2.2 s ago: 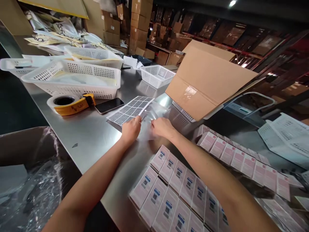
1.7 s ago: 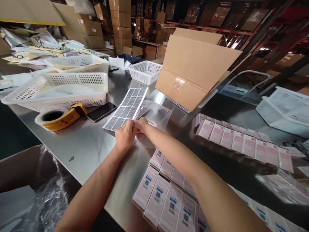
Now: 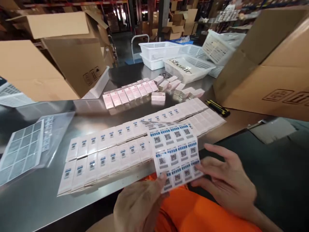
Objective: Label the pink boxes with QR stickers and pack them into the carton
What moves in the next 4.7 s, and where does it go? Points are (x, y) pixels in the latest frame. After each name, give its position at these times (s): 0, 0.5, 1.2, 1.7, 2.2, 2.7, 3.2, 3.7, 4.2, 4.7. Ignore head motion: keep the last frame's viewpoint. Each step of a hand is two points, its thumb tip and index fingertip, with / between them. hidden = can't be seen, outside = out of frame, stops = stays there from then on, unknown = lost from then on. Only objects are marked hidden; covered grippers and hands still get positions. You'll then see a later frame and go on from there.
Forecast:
QR sticker sheet: (174, 153) (234, 182) (199, 155) (199, 155) (197, 157) (197, 150) (195, 153) (196, 151) stops
left hand: (157, 188)/(164, 173) (216, 171)/(218, 174) (187, 145)/(188, 150) (187, 144)/(187, 150) (186, 144)/(185, 150) (185, 139)/(182, 147) (186, 139)/(184, 147) (185, 139)/(185, 148) (185, 139)/(184, 149) (184, 136)/(184, 145)
right hand: (195, 174)/(195, 166) (248, 168)/(246, 163) (200, 122)/(193, 109) (198, 123)/(194, 110) (196, 125)/(201, 105) (205, 135)/(204, 139) (187, 106)/(186, 99) (185, 107)/(184, 101) (184, 108)/(183, 100) (190, 131)/(187, 126)

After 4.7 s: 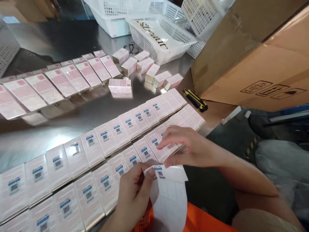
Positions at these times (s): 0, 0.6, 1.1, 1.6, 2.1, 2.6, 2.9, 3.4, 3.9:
QR sticker sheet: (169, 193) (167, 191) (168, 186) (168, 185) (168, 187) (167, 191) (165, 195) (165, 201) (170, 193)
QR sticker: (159, 171) (175, 127) (165, 101) (165, 102) stops
left hand: (154, 166)/(155, 176) (152, 165)/(150, 179) (151, 165)/(151, 179) (154, 165)/(153, 180) (153, 165)/(152, 181) stops
right hand: (163, 163)/(159, 149) (173, 131)/(172, 126) (165, 98)/(168, 100) (164, 98)/(167, 101) (163, 99)/(165, 102) (160, 109)/(160, 95) (160, 173)/(155, 164) (162, 185)/(155, 183) (180, 197)/(176, 189)

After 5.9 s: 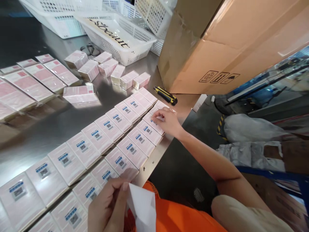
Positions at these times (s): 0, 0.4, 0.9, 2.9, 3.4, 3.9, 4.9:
QR sticker sheet: (143, 206) (142, 211) outside outside outside outside (125, 220)
QR sticker: (154, 120) (155, 120) (104, 183) stops
QR sticker: hidden hidden hidden hidden (134, 101) (112, 126) (102, 137)
left hand: (126, 181)/(127, 185) (127, 180)/(130, 186) (127, 187)/(130, 186) outside outside outside (111, 229)/(116, 229)
right hand: (152, 118)/(152, 119) (154, 115)/(162, 101) (158, 134)/(158, 119) unknown

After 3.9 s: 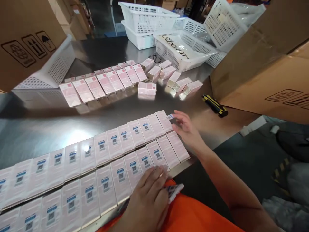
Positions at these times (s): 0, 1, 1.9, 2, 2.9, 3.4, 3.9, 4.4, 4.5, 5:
QR sticker sheet: (173, 192) (171, 186) (157, 182) (149, 182) (146, 183) (146, 183) (146, 184) (146, 183) stops
QR sticker: (170, 117) (155, 124) stops
QR sticker: hidden hidden hidden (155, 167) (168, 147) stops
QR sticker: hidden hidden hidden (146, 169) (140, 168) (139, 169) (139, 169) (142, 167) (142, 165) (177, 131)
QR sticker: hidden hidden hidden (137, 171) (131, 170) (131, 170) (130, 171) (133, 169) stops
left hand: (164, 194)/(168, 194) (161, 185)/(164, 188) (150, 179)/(153, 176) (140, 170)/(142, 176) (137, 169)/(136, 169) (138, 168)/(136, 168) (137, 170)/(135, 172) (139, 167)/(138, 167) (138, 167)/(137, 171) (135, 165)/(134, 178)
right hand: (172, 124)/(171, 115) (153, 118)/(155, 121) (153, 121)/(155, 97) (151, 125)/(150, 112) (165, 140)/(170, 145) (164, 141)/(170, 146) (165, 142)/(168, 146) (156, 164)/(154, 151) (151, 163)/(150, 158) (182, 129)/(181, 130)

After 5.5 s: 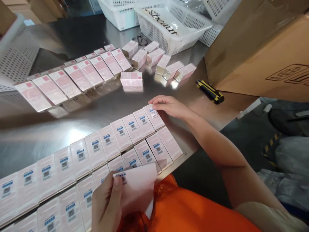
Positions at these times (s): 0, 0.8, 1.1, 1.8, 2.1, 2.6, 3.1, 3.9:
QR sticker sheet: (138, 187) (138, 186) (138, 185) (133, 195) (130, 188) (145, 193) (144, 192) (138, 181)
QR sticker: (121, 177) (122, 178) (121, 178) (123, 177) (143, 158) (169, 134) (170, 141) (169, 140)
right hand: (152, 107)/(154, 110) (152, 109)/(153, 111) (152, 109)/(153, 112) (129, 182)/(127, 172) (131, 205)/(133, 203) (173, 134)/(173, 133) (169, 135)/(170, 139) (168, 137)/(169, 139)

